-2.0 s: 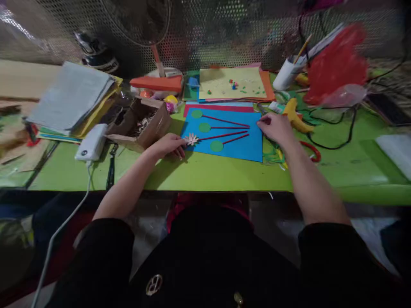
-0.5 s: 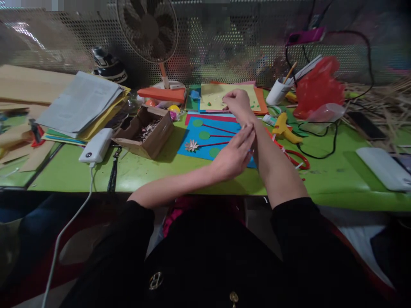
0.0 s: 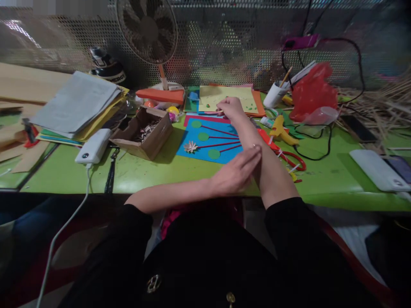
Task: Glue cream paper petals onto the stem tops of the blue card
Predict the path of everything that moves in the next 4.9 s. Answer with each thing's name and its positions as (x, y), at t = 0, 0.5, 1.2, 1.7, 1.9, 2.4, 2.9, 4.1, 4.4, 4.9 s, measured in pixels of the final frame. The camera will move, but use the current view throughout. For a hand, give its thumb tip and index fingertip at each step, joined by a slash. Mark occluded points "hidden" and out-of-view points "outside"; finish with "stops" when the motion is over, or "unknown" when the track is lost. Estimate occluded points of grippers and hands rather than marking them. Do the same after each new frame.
right hand: (218, 108)/(217, 108) (229, 120)/(229, 119) (228, 128)/(228, 128) (226, 130)/(226, 130) (224, 131)/(226, 131) (223, 133)/(226, 133) stops

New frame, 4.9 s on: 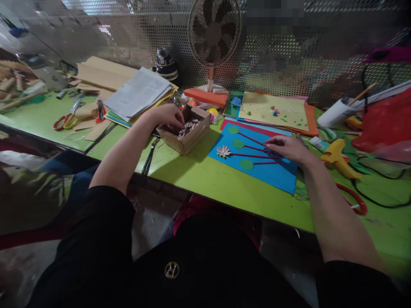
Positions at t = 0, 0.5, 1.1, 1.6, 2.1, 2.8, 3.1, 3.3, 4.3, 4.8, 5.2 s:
yellow hot glue gun: (336, 154) (336, 154) (336, 154) (336, 154) (336, 154) (336, 154) (336, 154) (336, 154) (345, 151) (335, 146) (320, 140)
cream paper petal: hidden hidden hidden hidden (251, 133) (253, 141) (252, 144) (251, 144) (250, 173) (258, 191) (248, 153)
left hand: (184, 129)/(187, 128) (184, 129)/(187, 128) (183, 122)/(187, 121) (191, 111)/(194, 108) (251, 132)/(255, 128) (252, 142)/(254, 142) (249, 147)/(250, 148) (248, 147)/(249, 148) (243, 173)/(247, 174) (250, 191)/(252, 192) (241, 156)/(245, 153)
right hand: (265, 146)/(265, 146) (264, 147)/(265, 147) (263, 148)/(264, 147) (264, 147)/(264, 147) (258, 140)/(257, 136) (255, 141)/(251, 145) (254, 143)/(250, 146) (253, 142)/(251, 145) (336, 158)/(350, 149) unknown

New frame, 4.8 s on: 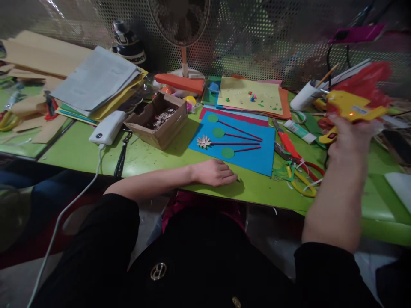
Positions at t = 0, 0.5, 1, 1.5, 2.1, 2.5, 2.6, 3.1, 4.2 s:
yellow hot glue gun: (303, 129) (289, 124) (267, 137) (262, 138) stops
cream paper petal: (238, 180) (227, 143) (226, 141) (227, 143) stops
left hand: (231, 181)/(234, 182) (220, 146)/(223, 143) (220, 144)/(221, 141) (220, 145)/(223, 143) stops

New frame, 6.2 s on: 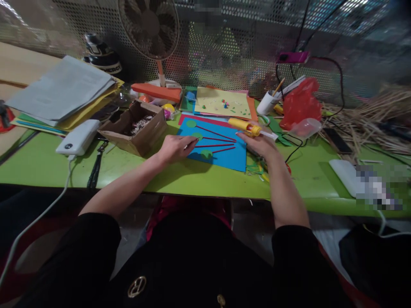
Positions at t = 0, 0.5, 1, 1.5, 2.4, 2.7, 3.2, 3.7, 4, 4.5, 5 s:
blue card with red stems: (213, 144) (213, 144) (213, 144) (213, 144) (214, 149) (220, 154) (225, 157) (228, 163) stops
yellow hot glue gun: (247, 127) (271, 126) (266, 133) (263, 130) stops
cream paper petal: (199, 139) (197, 137) (190, 129) (182, 141) (174, 154) (174, 151) (179, 147) (181, 145) (184, 150) (182, 147) (184, 146)
left hand: (196, 142)/(196, 141) (195, 140)/(196, 140) (188, 133)/(189, 133) (182, 143)/(182, 147) (175, 155)/(173, 159) (175, 152)/(171, 157) (180, 148)/(174, 153) (182, 146)/(177, 150) (183, 150)/(179, 154) (182, 148)/(179, 152) (184, 148)/(179, 149)
right hand: (237, 135)/(239, 130) (271, 133)/(275, 120) (265, 140)/(269, 128) (235, 135)/(235, 130) (227, 134)/(228, 135) (236, 139)/(239, 141) (244, 144)/(247, 146) (245, 144)/(249, 148) (245, 145)/(248, 149) (244, 146)/(248, 150) (246, 148)/(248, 150)

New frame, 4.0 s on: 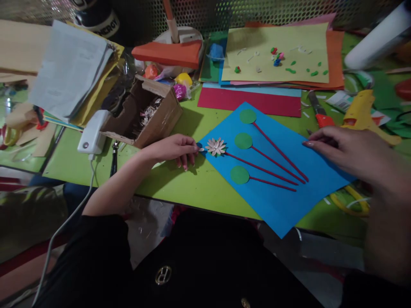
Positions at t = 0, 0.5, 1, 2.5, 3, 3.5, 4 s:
cream paper petal: (202, 150) (200, 145) (202, 144) stops

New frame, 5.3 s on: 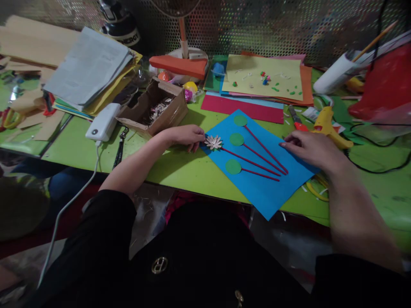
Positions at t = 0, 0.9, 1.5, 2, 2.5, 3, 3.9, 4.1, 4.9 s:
blue card with red stems: (255, 158) (255, 158) (255, 158) (255, 158) (255, 159) (254, 146) (245, 153) stops
left hand: (207, 141)/(201, 144) (206, 142)/(203, 145) (205, 137)/(201, 144) (203, 138)/(201, 143) (203, 138)/(200, 142) (194, 134)/(188, 140) (161, 94)/(162, 98) (148, 102)/(152, 102) (161, 103)/(162, 101)
right hand: (281, 145)/(285, 145) (281, 145)/(285, 145) (281, 145)/(285, 146) (280, 145)/(283, 145) (274, 140)/(276, 137) (279, 133)/(283, 137) (269, 142)/(280, 151) (272, 137)/(282, 147) (269, 140)/(276, 147)

